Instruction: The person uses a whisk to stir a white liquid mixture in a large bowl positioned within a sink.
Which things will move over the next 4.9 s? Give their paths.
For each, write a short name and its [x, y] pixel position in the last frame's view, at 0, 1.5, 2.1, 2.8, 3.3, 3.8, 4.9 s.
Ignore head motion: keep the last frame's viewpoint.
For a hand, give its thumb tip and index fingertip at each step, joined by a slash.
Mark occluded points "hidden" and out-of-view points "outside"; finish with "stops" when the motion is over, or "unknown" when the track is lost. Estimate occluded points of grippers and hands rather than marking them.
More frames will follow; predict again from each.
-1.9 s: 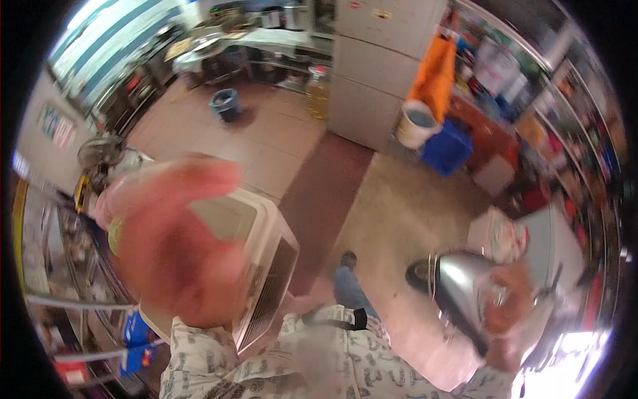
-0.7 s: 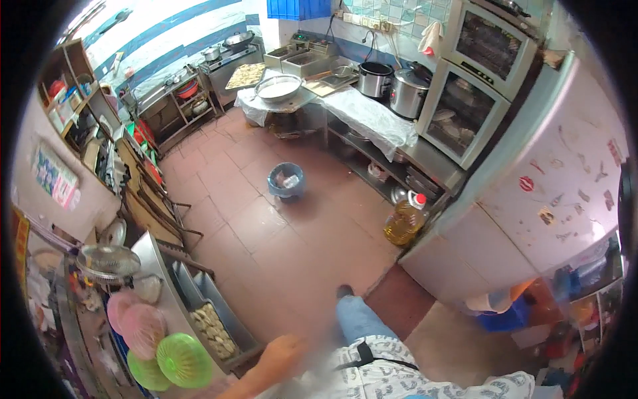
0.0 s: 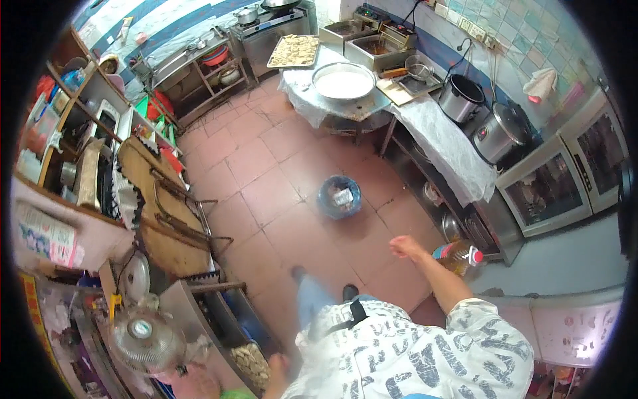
large metal bowl of white mixture: [344, 82] [346, 85] [302, 73] [191, 62] [174, 75] [182, 78] [177, 80]
left hand: [275, 352]/[278, 352] [228, 175]/[230, 176] [216, 162]/[218, 162] [162, 111]/[162, 112] [144, 107]/[143, 109] [112, 100]/[110, 103] [86, 99]/[86, 103]
right hand: [394, 245]/[392, 249] [364, 128]/[365, 129] [329, 109]/[334, 112] [210, 64]/[211, 66] [187, 73]/[188, 76] [195, 76]/[195, 78] [193, 73]/[198, 70]

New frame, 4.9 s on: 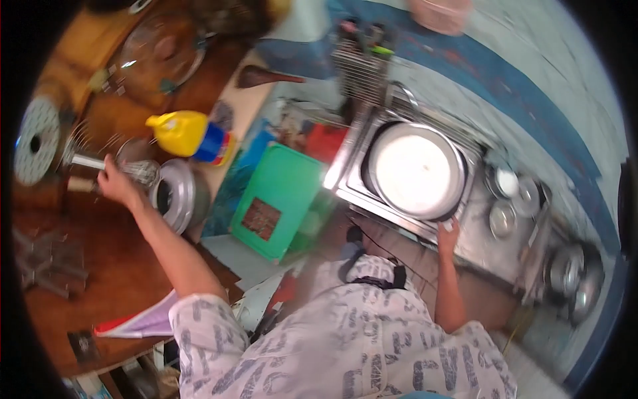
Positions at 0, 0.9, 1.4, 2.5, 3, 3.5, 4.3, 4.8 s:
metal whisk: [120, 168] [424, 225] [436, 220] [433, 198] [430, 201] [429, 183] [422, 200] [416, 199]
left hand: [113, 153]/[118, 157] [413, 159]/[415, 145] [405, 128]/[406, 118] [389, 142]/[398, 128] [377, 168]/[376, 165] [372, 178]/[371, 183] stops
right hand: [439, 224]/[451, 218] [421, 251]/[426, 253] [420, 240]/[419, 247] [426, 218]/[428, 223] [431, 219]/[439, 219] [435, 201]/[441, 200] [428, 207]/[429, 207] [421, 206]/[424, 203]

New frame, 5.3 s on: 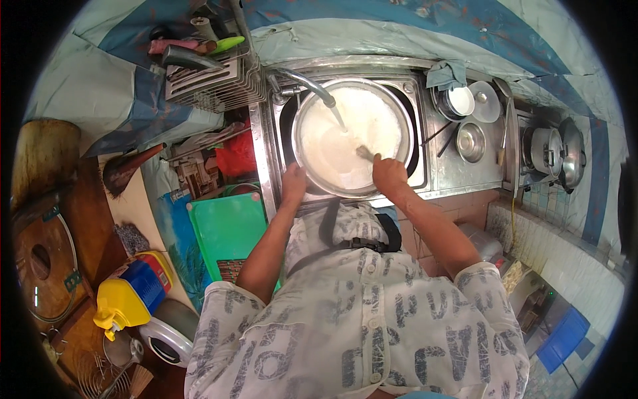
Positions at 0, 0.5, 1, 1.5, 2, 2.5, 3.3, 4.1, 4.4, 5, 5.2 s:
metal whisk: [370, 156] [370, 124] [364, 162] [351, 144] [369, 134] [353, 152] [360, 147] [363, 150] [382, 109] [373, 161] [382, 140]
right hand: [379, 168]/[380, 161] [380, 136]/[381, 134] [375, 171]/[377, 169] [369, 157]/[369, 154] [377, 151]/[377, 146] [368, 159]/[368, 158] [373, 156]/[375, 154] [376, 160]/[377, 157] [400, 124]/[403, 121] [374, 160]/[379, 163] [397, 154]/[399, 154]

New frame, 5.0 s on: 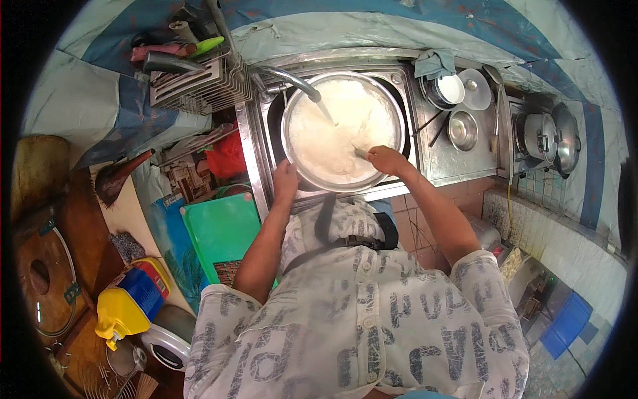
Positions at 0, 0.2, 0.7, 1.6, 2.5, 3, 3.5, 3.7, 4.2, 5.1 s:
metal whisk: [364, 154] [372, 132] [384, 167] [357, 135] [355, 148] [350, 135] [365, 140] [344, 131] [361, 140] [356, 122]
left hand: [294, 164]/[298, 164] [295, 164]/[299, 165] [295, 164]/[299, 164] [295, 164]/[298, 163] [290, 160]/[285, 151] [286, 99]/[289, 101] [287, 94]/[291, 99] [286, 82]/[290, 89] [286, 125]/[280, 120] [295, 163]/[298, 158]
right hand: [365, 153]/[371, 155] [388, 146]/[391, 145] [395, 186]/[396, 175] [373, 157]/[372, 141] [367, 161]/[358, 151] [365, 149]/[361, 141] [367, 147]/[367, 142] [358, 146]/[356, 138] [370, 151]/[366, 145] [368, 145]/[368, 137]

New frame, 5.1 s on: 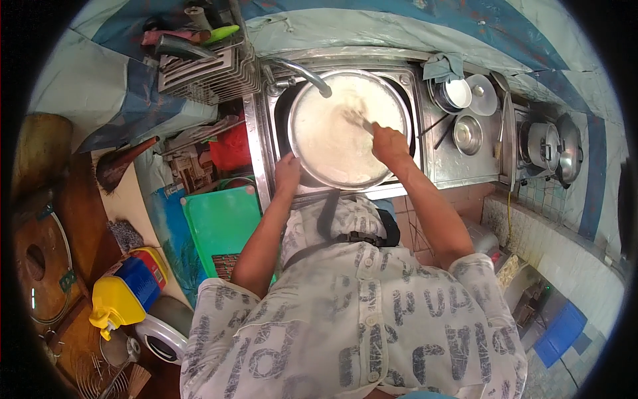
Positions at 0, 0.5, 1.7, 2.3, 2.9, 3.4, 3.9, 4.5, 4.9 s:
metal whisk: [362, 122] [354, 139] [387, 123] [397, 161] [356, 182] [329, 145] [364, 120] [357, 151] [362, 126]
right hand: [373, 145]/[373, 137] [379, 149]/[373, 143] [410, 137]/[411, 127] [405, 170]/[400, 167] [357, 177]/[352, 188] [328, 142]/[325, 154] [370, 130]/[370, 132] [366, 159]/[368, 158] [371, 140]/[372, 140]

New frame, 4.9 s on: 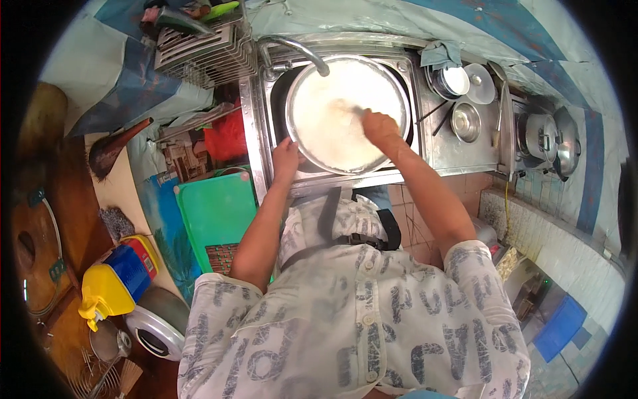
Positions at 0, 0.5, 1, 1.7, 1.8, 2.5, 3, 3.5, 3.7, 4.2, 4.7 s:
metal whisk: [359, 112] [360, 130] [328, 132] [365, 130] [364, 142] [361, 139] [368, 108] [354, 134] [367, 103] [356, 126] [392, 105]
right hand: [368, 126]/[368, 127] [372, 135]/[378, 137] [341, 142]/[339, 139] [383, 146]/[379, 138] [377, 150]/[375, 145] [373, 141]/[374, 141] [378, 125]/[379, 123] [373, 137]/[373, 136] [378, 121]/[378, 118] [378, 133]/[379, 129] [413, 117]/[413, 113]

